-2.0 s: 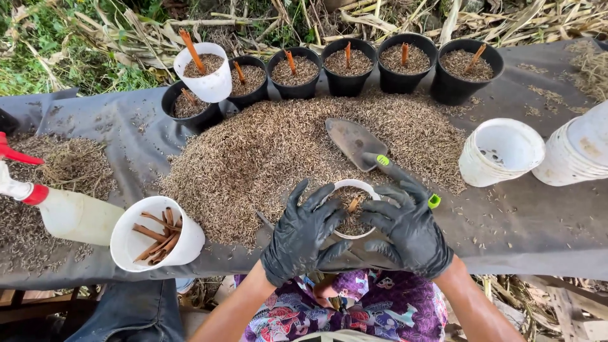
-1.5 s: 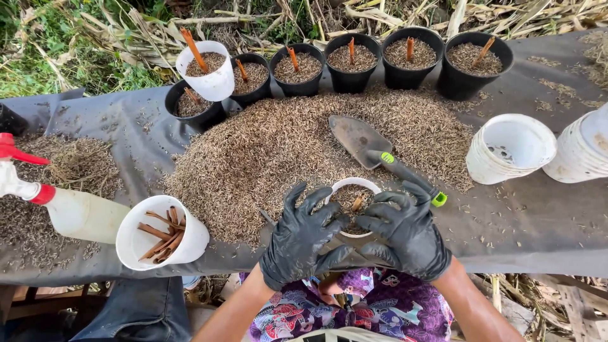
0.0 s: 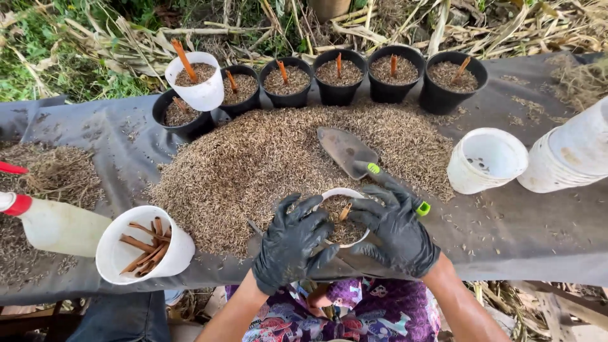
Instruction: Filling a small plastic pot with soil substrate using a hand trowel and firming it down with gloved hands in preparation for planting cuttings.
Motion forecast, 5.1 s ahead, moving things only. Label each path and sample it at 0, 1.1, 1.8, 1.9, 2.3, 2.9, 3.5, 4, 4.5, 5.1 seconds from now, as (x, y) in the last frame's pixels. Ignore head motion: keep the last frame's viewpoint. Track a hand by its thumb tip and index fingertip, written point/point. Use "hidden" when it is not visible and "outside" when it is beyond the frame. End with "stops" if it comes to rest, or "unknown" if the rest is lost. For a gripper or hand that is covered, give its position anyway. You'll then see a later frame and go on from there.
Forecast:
small white plastic pot with a short cutting: (342, 218) (342, 218) (342, 218) (342, 218) (342, 218) (342, 218) (342, 218) (342, 218) (333, 231) (321, 231)
hand trowel with black and green handle: (371, 167) (371, 167) (371, 167) (371, 167) (371, 167) (371, 167) (371, 167) (371, 167) (385, 185) (337, 170)
left hand: (281, 230)/(308, 202) (309, 239)/(327, 212) (257, 235)/(287, 177) (271, 238)/(288, 176) (310, 246)/(293, 179) (291, 238)/(294, 184) (271, 215)/(298, 193) (347, 248)/(338, 217) (335, 259)/(323, 245) (330, 267)/(299, 234)
right hand: (344, 250)/(351, 216) (345, 259)/(348, 229) (364, 246)/(368, 169) (354, 231)/(359, 174) (357, 229)/(346, 194) (349, 262)/(351, 224) (348, 256)/(350, 220) (393, 211)/(389, 179) (433, 200)/(417, 182) (371, 182)/(365, 166)

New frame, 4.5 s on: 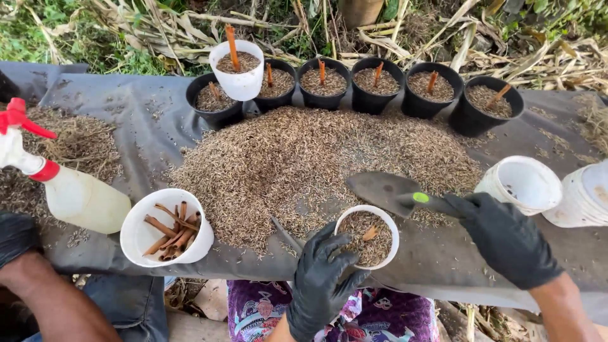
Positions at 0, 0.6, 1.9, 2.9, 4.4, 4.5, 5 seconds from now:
small white plastic pot with a short cutting: (367, 237) (359, 237) (375, 209) stops
hand trowel with black and green handle: (416, 199) (368, 177) (443, 200) (417, 189) (418, 191) (418, 191) (411, 188)
left hand: (367, 266)/(358, 251) (362, 274)/(341, 237) (384, 244)/(349, 188) (312, 233)/(335, 188) (285, 217)/(325, 195) (310, 208)/(317, 192) (373, 238)/(364, 208)
right hand: (464, 220)/(450, 200) (402, 194)/(397, 177) (501, 228)/(512, 202) (416, 222)/(417, 193) (371, 260)/(398, 215) (382, 249)/(384, 215) (439, 212)/(434, 188)

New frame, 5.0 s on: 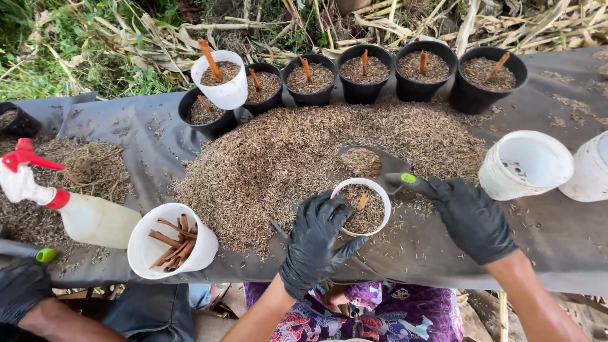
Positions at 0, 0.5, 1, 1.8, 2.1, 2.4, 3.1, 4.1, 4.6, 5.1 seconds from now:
small white plastic pot with a short cutting: (361, 207) (361, 207) (361, 207) (350, 201) (364, 211) (357, 210) stops
hand trowel with black and green handle: (405, 177) (428, 176) (429, 181) (426, 174) (418, 173) (417, 174) (416, 177) (416, 177) (420, 176) (434, 172)
left hand: (365, 233)/(352, 204) (364, 223)/(349, 200) (365, 227)/(341, 177) (365, 225)/(338, 182) (374, 244)/(349, 188) (372, 246)/(353, 191) (350, 231)/(342, 205) (310, 211)/(330, 198) (350, 232)/(339, 206) (341, 232)/(335, 209)
right hand: (439, 198)/(430, 174) (478, 200)/(467, 172) (486, 202)/(462, 177) (452, 211)/(451, 188) (439, 206)/(434, 183) (441, 201)/(436, 178) (367, 243)/(360, 205) (367, 243)/(360, 213) (437, 205)/(434, 175) (465, 196)/(467, 171)

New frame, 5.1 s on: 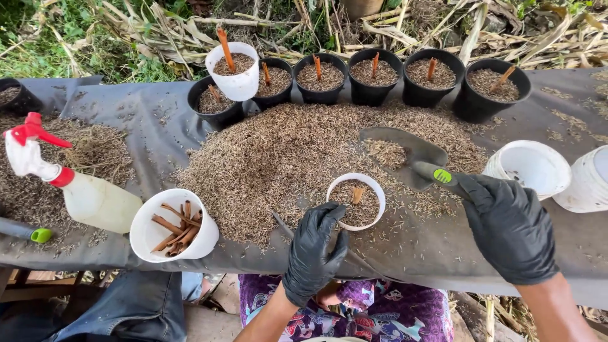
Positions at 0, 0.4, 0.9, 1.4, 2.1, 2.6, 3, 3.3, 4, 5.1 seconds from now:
hand trowel with black and green handle: (437, 174) (433, 190) (436, 192) (446, 188) (437, 184) stops
left hand: (344, 227)/(341, 204) (351, 223)/(352, 209) (352, 223)/(338, 200) (359, 220)/(350, 200) (362, 224)/(362, 191) (361, 229)/(357, 198) (360, 228)/(355, 200) (358, 232)/(352, 205) (368, 224)/(368, 216) (371, 229)/(352, 194)
right hand: (466, 199)/(469, 175) (486, 206)/(458, 185) (503, 210)/(459, 184) (468, 203)/(479, 210) (439, 214)/(446, 188) (365, 232)/(365, 191) (361, 228)/(362, 190) (365, 229)/(366, 191) (453, 222)/(464, 199) (488, 199)/(496, 180)

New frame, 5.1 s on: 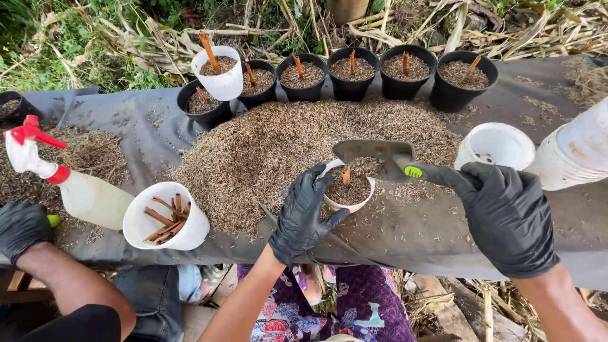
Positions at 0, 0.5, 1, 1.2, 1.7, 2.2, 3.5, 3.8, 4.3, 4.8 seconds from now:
hand trowel with black and green handle: (409, 170) (419, 159) (413, 174) stops
left hand: (351, 214)/(327, 179) (358, 212)/(337, 171) (353, 210)/(344, 164) (347, 207)/(339, 162) (349, 209)/(337, 168) (346, 201)/(339, 172) (329, 205)/(320, 155) (341, 216)/(352, 183) (322, 228)/(322, 220) (290, 279)/(290, 278)
right hand: (456, 179)/(461, 160) (469, 186)/(462, 158) (438, 204)/(438, 181) (439, 207)/(442, 184) (359, 206)/(355, 180) (357, 205)/(352, 175) (362, 221)/(365, 194) (360, 226)/(359, 202) (419, 207)/(414, 197) (322, 303)/(317, 295)

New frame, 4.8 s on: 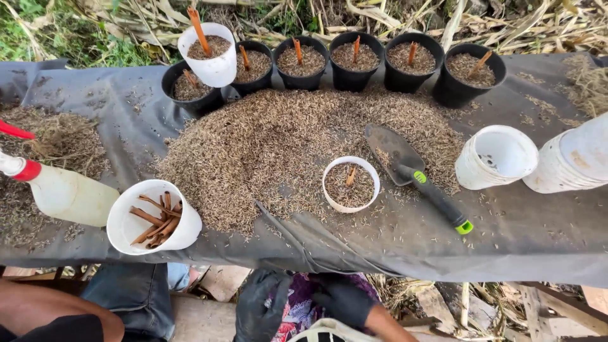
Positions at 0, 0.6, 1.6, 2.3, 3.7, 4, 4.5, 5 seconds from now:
small white plastic pot with a short cutting: (351, 184) (351, 184) (351, 184) (351, 184) (336, 191) (342, 206) (326, 177) (328, 176)
hand trowel with black and green handle: (417, 176) (417, 176) (417, 176) (421, 173) (402, 175) (342, 152) (417, 148) (412, 160)
left hand: (286, 280)/(287, 279) (286, 286)/(290, 283) (291, 284)/(294, 281) (303, 280)/(301, 280) (356, 213)/(312, 164) (360, 232)/(320, 174) (346, 200)/(299, 153) (349, 195)/(302, 150)
right hand: (316, 299)/(311, 290) (309, 296)/(312, 286) (392, 282)/(387, 274) (441, 199)/(452, 182) (429, 196)/(423, 174) (366, 165)/(363, 154) (448, 176)/(445, 147) (471, 174)/(442, 155)

